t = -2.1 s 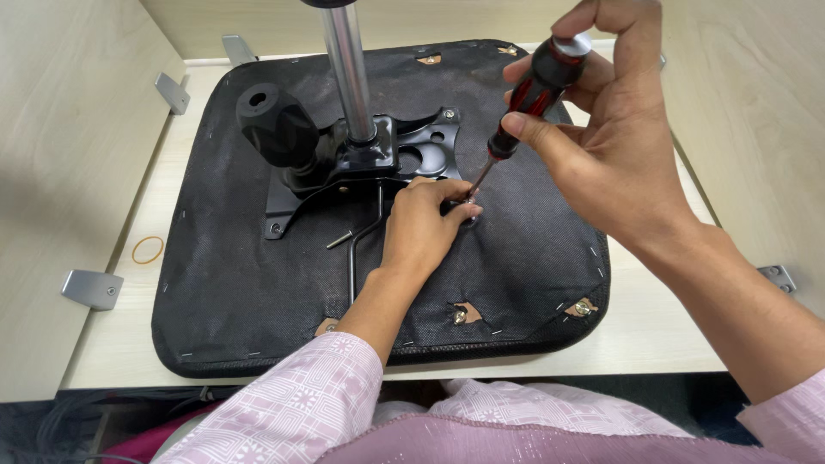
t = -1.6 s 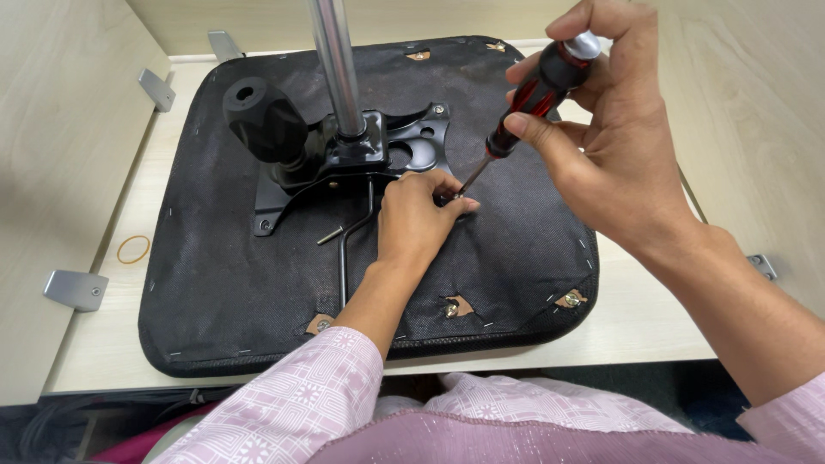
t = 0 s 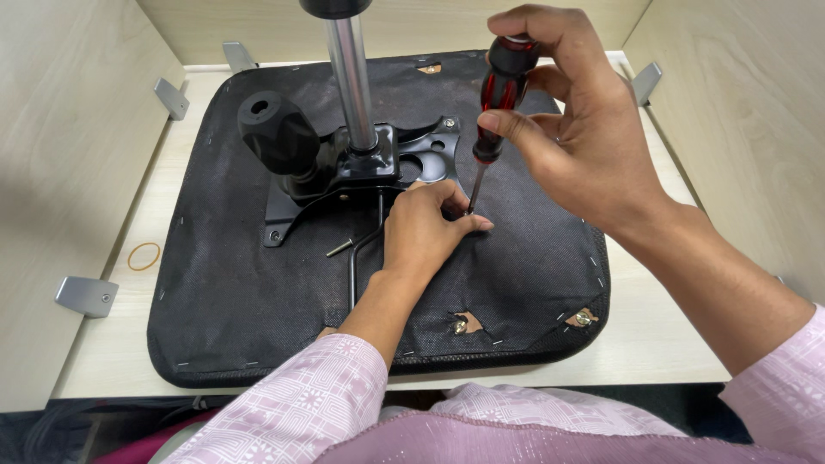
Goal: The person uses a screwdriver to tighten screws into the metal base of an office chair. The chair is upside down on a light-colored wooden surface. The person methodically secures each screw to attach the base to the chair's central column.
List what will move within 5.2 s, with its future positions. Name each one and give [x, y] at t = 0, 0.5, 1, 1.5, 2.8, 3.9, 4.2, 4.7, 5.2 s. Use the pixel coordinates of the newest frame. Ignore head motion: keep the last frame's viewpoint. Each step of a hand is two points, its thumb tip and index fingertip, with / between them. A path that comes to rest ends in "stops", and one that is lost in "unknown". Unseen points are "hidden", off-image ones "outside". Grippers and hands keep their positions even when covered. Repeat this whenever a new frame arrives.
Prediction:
red and black screwdriver: [495, 121] [497, 109] [484, 126] [481, 129] [476, 121] [505, 133] [510, 127] [529, 83] [534, 95]
silver screw: [469, 214] [469, 216] [462, 213] [460, 214] [464, 222] [465, 224] [417, 227] [359, 230] [316, 233]
left hand: [490, 228]/[462, 219] [485, 233]/[461, 215] [466, 182]/[471, 173] [468, 185]/[460, 181] [482, 189]/[459, 174] [480, 195]/[474, 186] [486, 217]/[468, 185] [424, 189]/[419, 166] [336, 234]/[316, 219]
right hand: [490, 116]/[495, 30] [485, 102]/[508, 5] [497, 92]/[513, 29] [472, 105]/[494, 54] [456, 157]/[485, 38] [474, 134]/[513, 55] [482, 121]/[540, 27] [539, 46]/outside [550, 52]/[614, 28]

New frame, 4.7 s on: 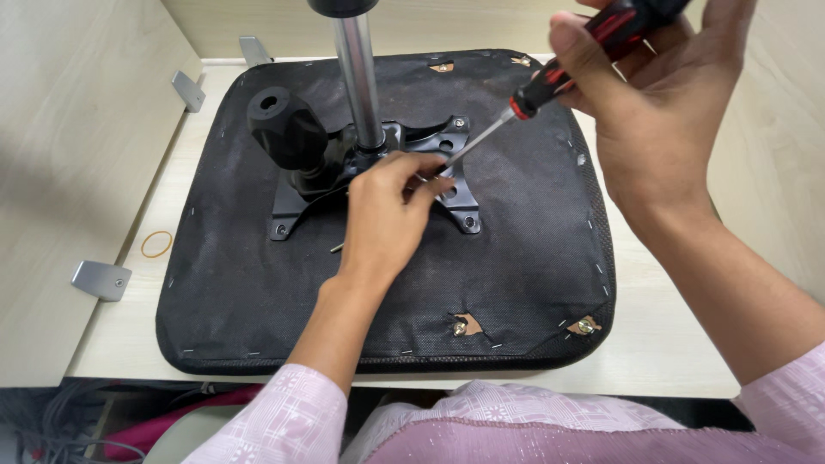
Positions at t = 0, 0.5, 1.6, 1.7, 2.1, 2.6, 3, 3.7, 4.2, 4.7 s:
red and black screwdriver: [554, 80] [559, 94] [514, 33] [508, 31] [498, 30] [502, 28] [508, 29] [509, 31] [499, 36] [506, 31]
silver screw: [376, 219] [335, 220] hidden hidden hidden hidden hidden hidden hidden hidden
silver screw: [459, 122] [459, 122] [459, 122] [459, 122] [504, 103] [499, 105] [508, 98] stops
left hand: [443, 182]/[439, 160] [354, 223]/[336, 208] [465, 166]/[475, 159] [467, 150]/[481, 134] [512, 33]/outside [531, 38]/[500, 11] [517, 28]/outside [513, 33]/outside [516, 46]/[499, 17] [521, 41]/[506, 21]
right hand: [566, 43]/outside [578, 51]/[645, 29] [493, 17]/outside [488, 31]/outside [494, 27]/outside outside outside outside outside [473, 3]/outside

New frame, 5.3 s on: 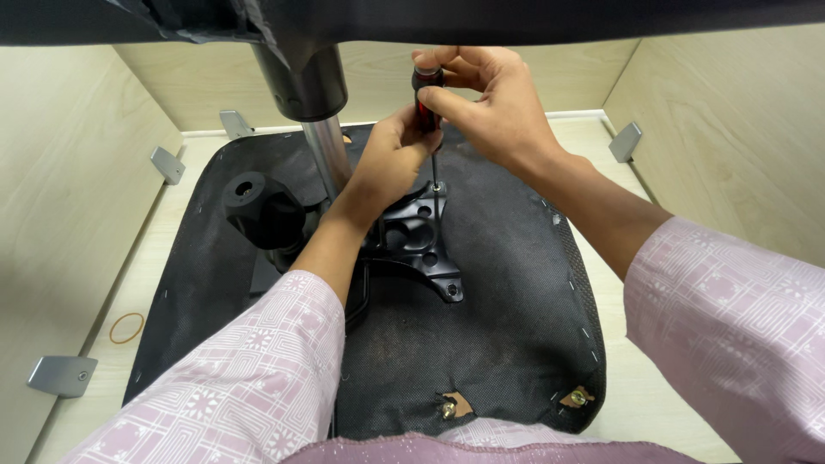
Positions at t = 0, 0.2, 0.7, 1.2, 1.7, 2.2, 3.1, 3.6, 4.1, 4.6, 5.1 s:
left hand: [439, 131]/[448, 117] [444, 127]/[445, 113] [459, 142]/[427, 122] [436, 135]/[440, 104] [460, 143]/[425, 131] [461, 147]/[452, 127] [453, 146]/[450, 107] [453, 151]/[421, 133] [447, 143]/[425, 128] [436, 134]/[433, 111] [435, 137]/[437, 108]
right hand: [426, 97]/[422, 65] [412, 113]/[426, 66] [414, 109]/[436, 72] [436, 99]/[441, 70] [424, 108]/[429, 87] [414, 116]/[442, 95] [432, 110]/[420, 74] [415, 116]/[418, 72] [412, 117]/[405, 83] [418, 108]/[432, 62] [440, 93]/[438, 61]

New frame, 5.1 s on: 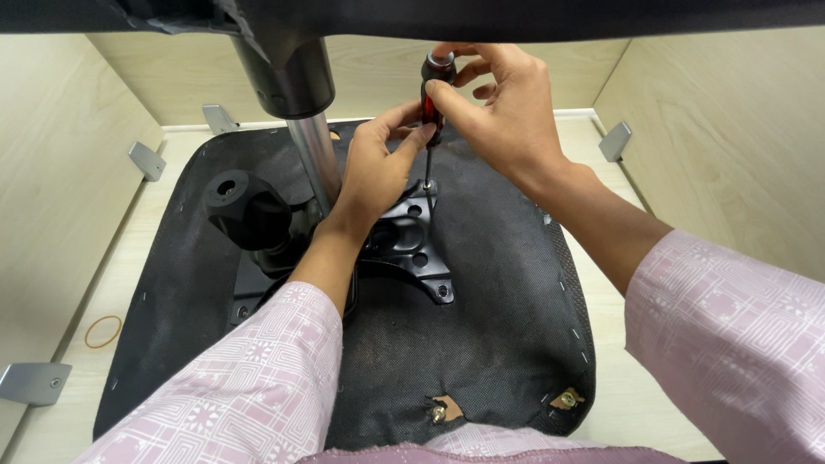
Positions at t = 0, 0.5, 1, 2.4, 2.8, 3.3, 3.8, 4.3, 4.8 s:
left hand: [433, 132]/[435, 103] [433, 135]/[430, 109] [444, 119]/[440, 83] [458, 110]/[441, 89] [449, 118]/[448, 88] [456, 116]/[454, 87] [461, 121]/[450, 101] [459, 120]/[454, 92] [450, 109]/[447, 79]
right hand: [440, 87]/[439, 54] [403, 102]/[429, 69] [416, 98]/[434, 59] [416, 89]/[446, 61] [444, 76]/[455, 64] [441, 74]/[460, 63] [423, 77]/[453, 64] [445, 80]/[460, 66] [423, 70]/[446, 50]

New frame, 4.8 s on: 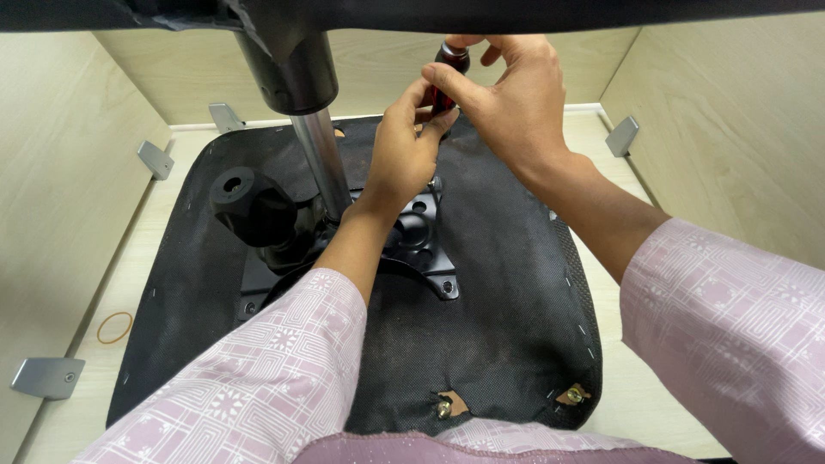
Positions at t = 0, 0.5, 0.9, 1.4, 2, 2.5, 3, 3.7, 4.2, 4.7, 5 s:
left hand: [454, 108]/[451, 78] [460, 113]/[458, 73] [458, 106]/[459, 61] [460, 112]/[452, 65] [471, 119]/[467, 93] [462, 113]/[455, 87] [458, 109]/[450, 77] [456, 114]/[448, 94] [458, 115]/[457, 89] [452, 116]/[440, 91] [449, 113]/[450, 98]
right hand: [428, 69]/[451, 49] [440, 73]/[462, 53] [442, 74]/[462, 44] [446, 74]/[456, 60] [430, 72]/[445, 50] [428, 82]/[449, 56] [450, 63]/[446, 38] [448, 70]/[451, 51] [431, 74]/[448, 51] [435, 80]/[427, 43] [426, 74]/[419, 55]

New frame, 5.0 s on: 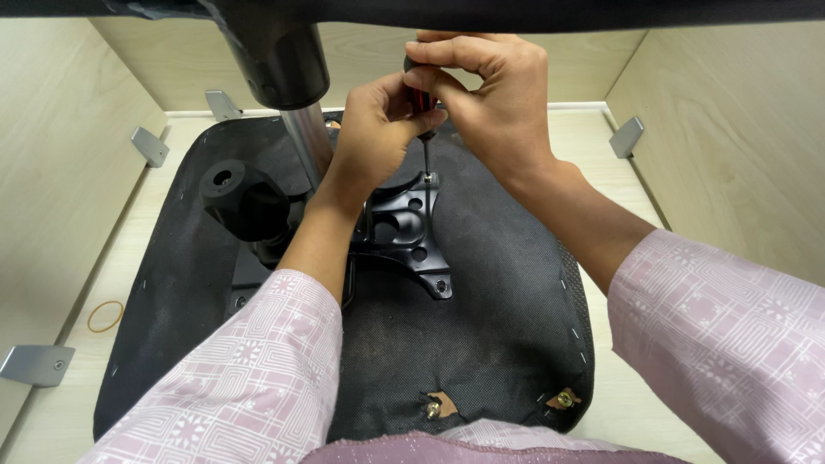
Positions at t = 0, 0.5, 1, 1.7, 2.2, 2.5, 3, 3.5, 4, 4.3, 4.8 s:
red and black screwdriver: [423, 110] [420, 105] [429, 109] [434, 107] [431, 107] [435, 109] [433, 104] [433, 101] [437, 100] [426, 100] [440, 102]
left hand: [444, 109]/[445, 94] [428, 90]/[428, 57] [436, 85]/[447, 76] [447, 80]/[435, 56] [434, 88]/[450, 49] [457, 90]/[439, 60] [454, 95]/[450, 51] [460, 88]/[457, 52] [461, 82]/[432, 58] [449, 84]/[451, 44] [451, 86]/[435, 60]
right hand: [418, 68]/[411, 48] [404, 77]/[410, 40] [413, 57]/[425, 52] [417, 57]/[433, 50] [431, 70]/[431, 43] [419, 56]/[438, 41] [434, 57]/[443, 37] [429, 49]/[447, 39] [424, 48]/[448, 42] [431, 53]/[442, 34] [424, 47]/[446, 42]

